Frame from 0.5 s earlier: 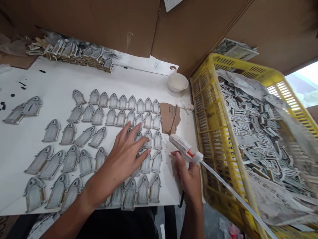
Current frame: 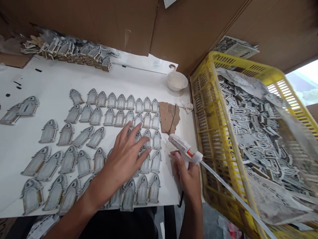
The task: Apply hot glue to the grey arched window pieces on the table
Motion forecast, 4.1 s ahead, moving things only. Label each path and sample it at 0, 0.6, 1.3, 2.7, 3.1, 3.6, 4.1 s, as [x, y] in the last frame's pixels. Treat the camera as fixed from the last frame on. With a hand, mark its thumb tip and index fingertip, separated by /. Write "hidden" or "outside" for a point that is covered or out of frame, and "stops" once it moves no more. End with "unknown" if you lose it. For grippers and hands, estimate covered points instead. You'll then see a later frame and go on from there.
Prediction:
white hot glue gun: [186, 149] [186, 149] [164, 149] [157, 144] [151, 136] [157, 148] [158, 149]
left hand: [148, 148]/[148, 142] [145, 147]/[145, 141] [132, 157]/[135, 145] [133, 156]/[138, 146] [132, 156]/[137, 146] stops
right hand: [175, 154]/[171, 156] [176, 152]/[171, 154] [156, 157]/[156, 161] [152, 152]/[154, 155] [147, 144]/[163, 153] [151, 157]/[168, 173] [155, 157]/[164, 170]

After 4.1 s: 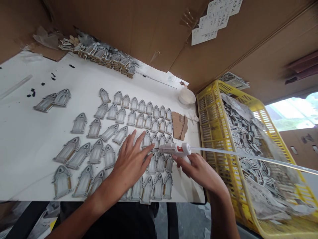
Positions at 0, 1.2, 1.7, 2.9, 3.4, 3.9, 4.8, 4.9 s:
white hot glue gun: [176, 149] [167, 144] [165, 141] [167, 145] [166, 145] [163, 146] [168, 139] [166, 140]
grey arched window piece: [121, 135] [121, 135] [121, 135] [121, 135] [121, 135] [121, 135] [133, 136] [134, 137]
left hand: [149, 154]/[153, 145] [143, 154]/[145, 142] [144, 154]/[147, 144] [142, 151]/[146, 142] [143, 152]/[146, 142] [143, 151]/[146, 141] [145, 156]/[145, 141] [145, 157]/[145, 142]
right hand: [174, 156]/[180, 168] [163, 150]/[164, 158] [162, 148]/[160, 149] [165, 151]/[172, 163] [164, 151]/[169, 161] [162, 152]/[168, 158] [162, 147]/[163, 151] [159, 147]/[159, 148]

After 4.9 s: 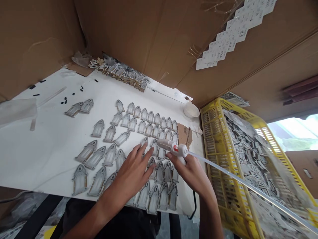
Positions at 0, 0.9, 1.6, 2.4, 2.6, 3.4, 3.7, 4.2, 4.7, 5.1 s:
white hot glue gun: [173, 148] [169, 147] [174, 150] [179, 157] [183, 158] [210, 156] [197, 144] [196, 141] [192, 141] [190, 139]
grey arched window piece: [122, 138] [122, 138] [127, 139] [133, 138] stops
grey arched window piece: [110, 133] [110, 133] [110, 133] [110, 133] [111, 135] [118, 133] stops
grey arched window piece: [98, 129] [98, 129] [98, 129] [98, 129] [102, 132] [109, 131] stops
left hand: [153, 163]/[153, 149] [143, 157]/[143, 147] [131, 149]/[131, 139] [105, 135]/[96, 124] [110, 135]/[102, 124] [161, 143]/[161, 134] [174, 147]/[174, 140] [175, 144]/[174, 137] stops
right hand: [168, 154]/[167, 156] [165, 152]/[164, 156] [169, 156]/[169, 162] [172, 162]/[169, 164] [175, 163]/[172, 165] [203, 159]/[200, 173] [196, 144]/[187, 153] [194, 142]/[186, 151] [190, 142]/[184, 151] [187, 142]/[184, 149]

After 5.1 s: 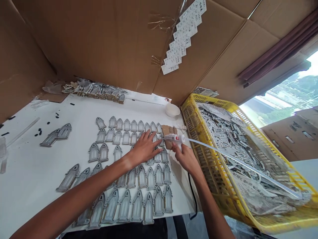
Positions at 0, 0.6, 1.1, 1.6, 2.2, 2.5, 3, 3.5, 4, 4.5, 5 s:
white hot glue gun: [175, 139] [171, 131] [179, 141] [177, 142] [178, 142] [183, 142] [189, 146] [181, 145] [180, 145] [180, 144] [174, 143]
right hand: [173, 143]/[172, 150] [169, 135]/[171, 139] [176, 144]/[179, 155] [174, 144]/[177, 155] [175, 145]/[177, 155] [181, 145]/[184, 157] [187, 148]/[181, 157] [179, 148]/[180, 159] [178, 148]/[178, 159] [177, 147]/[177, 158] [174, 148]/[178, 154]

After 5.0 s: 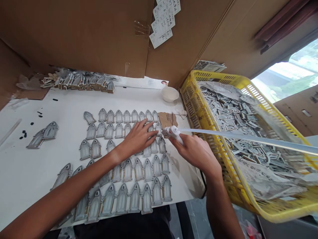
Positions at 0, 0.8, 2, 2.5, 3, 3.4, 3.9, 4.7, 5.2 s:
white hot glue gun: [171, 133] [187, 143] [165, 127] [165, 122] [193, 144] [194, 146] [201, 156] stops
left hand: [155, 137]/[158, 132] [152, 138]/[154, 131] [150, 140]/[150, 131] [149, 140]/[149, 131] [150, 136]/[149, 131] [155, 128]/[155, 129] [159, 130]/[158, 132] stops
right hand: [170, 138]/[176, 143] [182, 147]/[177, 153] [162, 131]/[164, 140] [163, 127]/[169, 137] [188, 146]/[181, 149] [189, 149]/[183, 151] [190, 154]/[185, 155] [187, 159]/[184, 156] [187, 158]/[184, 156]

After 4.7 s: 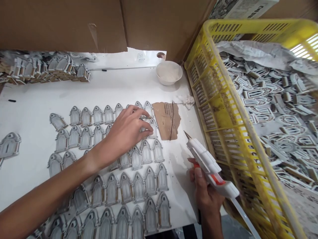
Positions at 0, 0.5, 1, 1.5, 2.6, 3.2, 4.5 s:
white hot glue gun: [210, 166] [208, 166] [206, 166] [203, 165] [203, 165] [203, 164] [197, 158]
left hand: [150, 132]/[151, 132] [150, 131]/[152, 133] [150, 132]/[150, 131] [151, 132]/[149, 129] [149, 131]/[150, 125] [151, 132]/[153, 132] [115, 147]/[119, 147]
right hand: [191, 169]/[187, 162] [191, 168]/[187, 161] [190, 168]/[188, 160] [189, 166]/[187, 160] [190, 167]/[185, 162] [192, 166]/[185, 163] [186, 165]/[182, 158]

